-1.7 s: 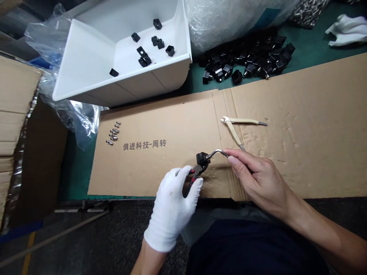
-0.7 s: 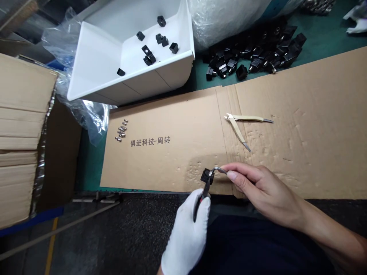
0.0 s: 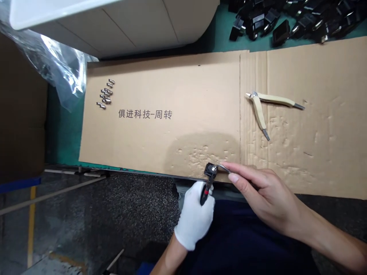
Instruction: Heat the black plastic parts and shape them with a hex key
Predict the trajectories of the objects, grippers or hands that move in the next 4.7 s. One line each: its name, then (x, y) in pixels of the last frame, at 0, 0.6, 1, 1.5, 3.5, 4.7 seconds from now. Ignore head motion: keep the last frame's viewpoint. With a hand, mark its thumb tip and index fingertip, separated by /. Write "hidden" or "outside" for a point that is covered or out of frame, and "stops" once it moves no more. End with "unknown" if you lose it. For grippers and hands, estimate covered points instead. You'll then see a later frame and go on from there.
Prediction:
metal hex key: (225, 169) (224, 171) (226, 172) (226, 172) hidden (223, 176)
black plastic part: (210, 170) (213, 170) (213, 169) (213, 168) (213, 162) (210, 164)
left hand: (210, 192)/(213, 193) (209, 195)/(215, 196) (210, 194)/(214, 196) (212, 192)/(217, 191) (220, 191)/(219, 195) (215, 197)/(214, 199)
right hand: (233, 177)/(219, 165) (232, 183)/(221, 167) (232, 186)/(223, 167) (230, 187)/(224, 168) unknown

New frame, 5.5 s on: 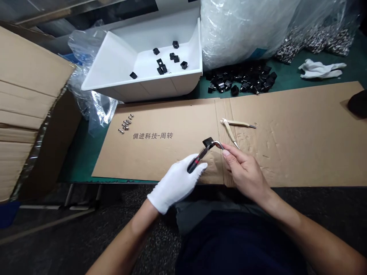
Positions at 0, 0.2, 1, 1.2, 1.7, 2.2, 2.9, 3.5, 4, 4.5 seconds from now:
pliers with red and black handles: (197, 160) (195, 157) (196, 154) (196, 154) (205, 161) (205, 195) (211, 194) (215, 196) (215, 199) (217, 197)
metal hex key: (221, 147) (221, 144) (222, 137) (222, 139) (226, 147) (230, 163) (231, 161) (228, 172) (226, 175) (225, 179)
black plastic part: (208, 143) (207, 143) (207, 139) (207, 141) (213, 152) (216, 183) (216, 180) (215, 187) (213, 187) (216, 187)
small metal pin: hidden hidden hidden hidden (215, 150) (217, 178) (217, 174) hidden hidden (214, 181)
left hand: (205, 164)/(206, 164) (202, 162)/(201, 164) (205, 156)/(198, 166) (203, 157)/(200, 161) (208, 164)/(207, 182) (201, 185)/(202, 224) (201, 186)/(213, 223) (212, 194)/(223, 217) (213, 195)/(227, 219) (214, 194)/(229, 209)
right hand: (224, 152)/(217, 144) (224, 147)/(215, 142) (225, 143)/(216, 137) (227, 143)/(216, 138) (231, 151)/(220, 147) (236, 162)/(223, 168) (237, 159)/(222, 163) (234, 171)/(220, 171) (228, 174)/(218, 175) (226, 176)/(219, 179)

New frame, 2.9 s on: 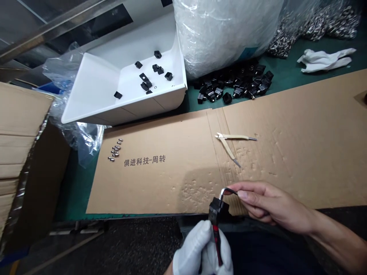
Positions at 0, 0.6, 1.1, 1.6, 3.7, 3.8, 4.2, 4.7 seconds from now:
pliers with red and black handles: (216, 228) (221, 230) (222, 227) (224, 224) (212, 231) (214, 232) (214, 236) (197, 231)
metal hex key: (233, 192) (233, 202) (231, 203) (230, 205) hidden hidden (215, 198) (204, 200)
black plastic part: (220, 209) (220, 216) (218, 210) (220, 208) (211, 212) (212, 212) (212, 215) (192, 212)
small metal pin: (221, 199) hidden hidden (219, 204) hidden hidden (198, 194) (194, 198)
left hand: (204, 220)/(222, 270) (217, 230)/(234, 257) (220, 224)/(239, 253) (221, 223)/(240, 238) (204, 226)/(220, 261) (205, 227)/(217, 267) (206, 228)/(222, 270) (196, 226)/(204, 263)
right hand: (241, 192)/(224, 193) (238, 204)/(223, 198) (232, 204)/(222, 199) (231, 206)/(224, 202) unknown

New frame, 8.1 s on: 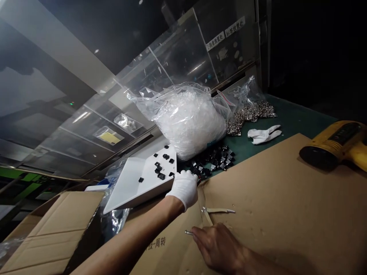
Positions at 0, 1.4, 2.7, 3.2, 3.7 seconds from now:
pliers with red and black handles: hidden (189, 189) (198, 263) (198, 272) outside
metal hex key: hidden (197, 217) (214, 229) (215, 230) (212, 242)
black plastic part: hidden hidden (205, 236) (208, 245) (212, 254)
left hand: (194, 189)/(194, 184) (186, 193)/(190, 189) (202, 270)/(208, 254) outside outside

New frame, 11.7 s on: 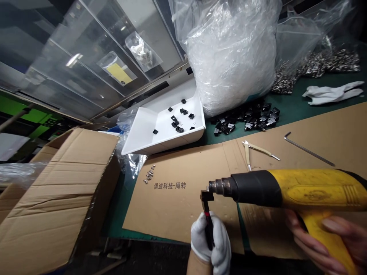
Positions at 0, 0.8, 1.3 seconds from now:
pliers with red and black handles: (207, 216) (202, 215) (195, 271)
black plastic part: (207, 196) (197, 193) (186, 252)
yellow and black heat gun: (298, 189) (310, 184) (310, 185)
left hand: (206, 212)/(214, 253) (200, 214)/(214, 249) (214, 257)/(209, 260)
right hand: (319, 217)/(293, 229) (329, 217)/(303, 217) (334, 221)/(307, 221)

